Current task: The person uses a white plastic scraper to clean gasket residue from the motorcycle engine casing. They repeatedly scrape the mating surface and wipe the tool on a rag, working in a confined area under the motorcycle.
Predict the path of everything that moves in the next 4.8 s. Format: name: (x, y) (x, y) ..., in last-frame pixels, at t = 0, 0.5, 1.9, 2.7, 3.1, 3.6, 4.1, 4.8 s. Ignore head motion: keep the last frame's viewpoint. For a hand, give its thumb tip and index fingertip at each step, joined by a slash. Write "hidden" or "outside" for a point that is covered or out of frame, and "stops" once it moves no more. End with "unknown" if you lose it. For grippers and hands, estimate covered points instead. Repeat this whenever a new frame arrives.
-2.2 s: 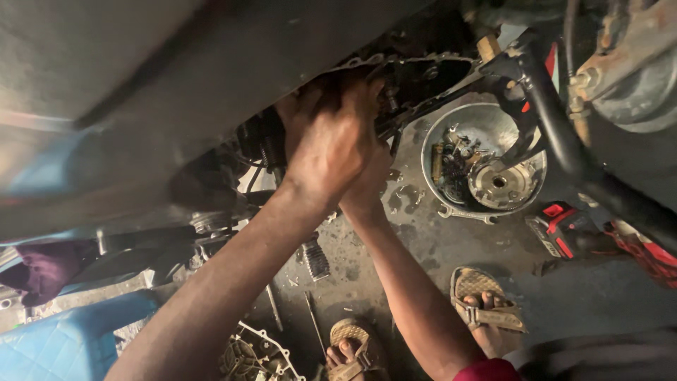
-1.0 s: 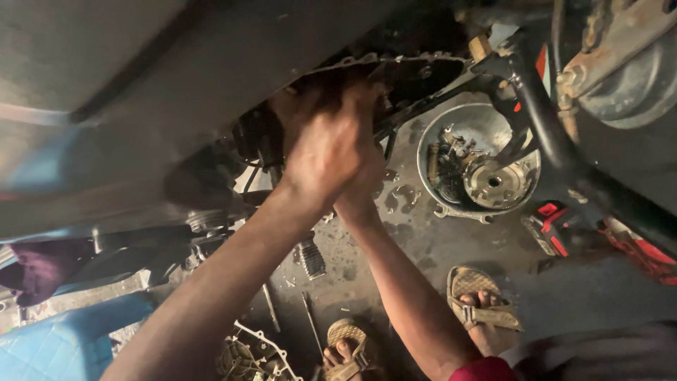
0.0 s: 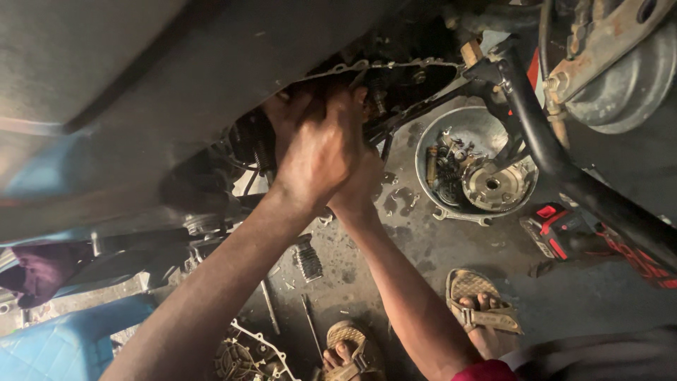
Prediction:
white-handled scraper blade: (359, 79) (359, 78) (359, 77) (359, 80) (364, 78) (367, 78) (372, 77) (360, 78)
left hand: (349, 117)/(348, 100) (339, 128)/(359, 78) (350, 117)/(349, 95) (354, 111)/(352, 97) (338, 139)/(356, 85) (340, 151)/(348, 97) (328, 154)/(337, 134) (354, 115)/(354, 96)
right hand: (314, 138)/(340, 113) (314, 132)/(342, 104) (311, 133)/(348, 96) (315, 132)/(351, 97) (316, 134)/(353, 99) (317, 131)/(354, 96) (317, 134)/(354, 100) (313, 135)/(350, 95)

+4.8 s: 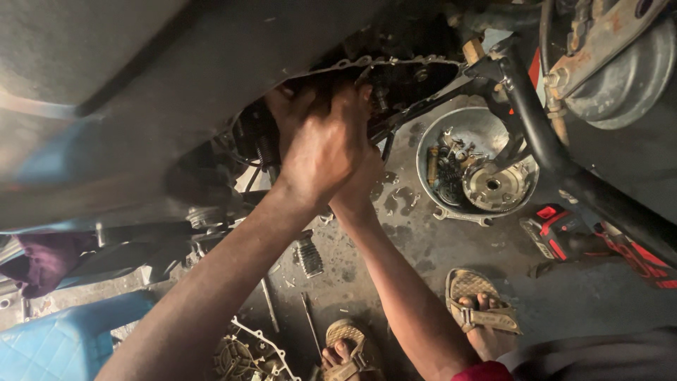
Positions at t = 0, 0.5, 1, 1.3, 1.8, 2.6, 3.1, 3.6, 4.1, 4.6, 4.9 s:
white-handled scraper blade: (363, 76) (364, 76) (367, 76) (363, 77) (369, 76) (365, 77) (376, 76) (380, 72) (413, 154) (401, 114) (411, 121)
left hand: (356, 112)/(357, 93) (344, 132)/(362, 86) (353, 120)/(362, 91) (349, 112)/(355, 88) (349, 120)/(364, 85) (350, 122)/(360, 81) (345, 145)/(348, 113) (374, 99)/(362, 83) (377, 142)/(348, 116) (352, 173)/(351, 155) (351, 174)/(350, 156)
right hand: (315, 132)/(353, 93) (318, 129)/(351, 96) (319, 133)/(349, 102) (316, 130)/(352, 95) (318, 133)/(348, 107) (318, 133)/(344, 109) (320, 136)/(345, 114) (319, 128)/(371, 91) (389, 160)/(375, 162) (408, 131)/(405, 139) (412, 141)/(411, 152)

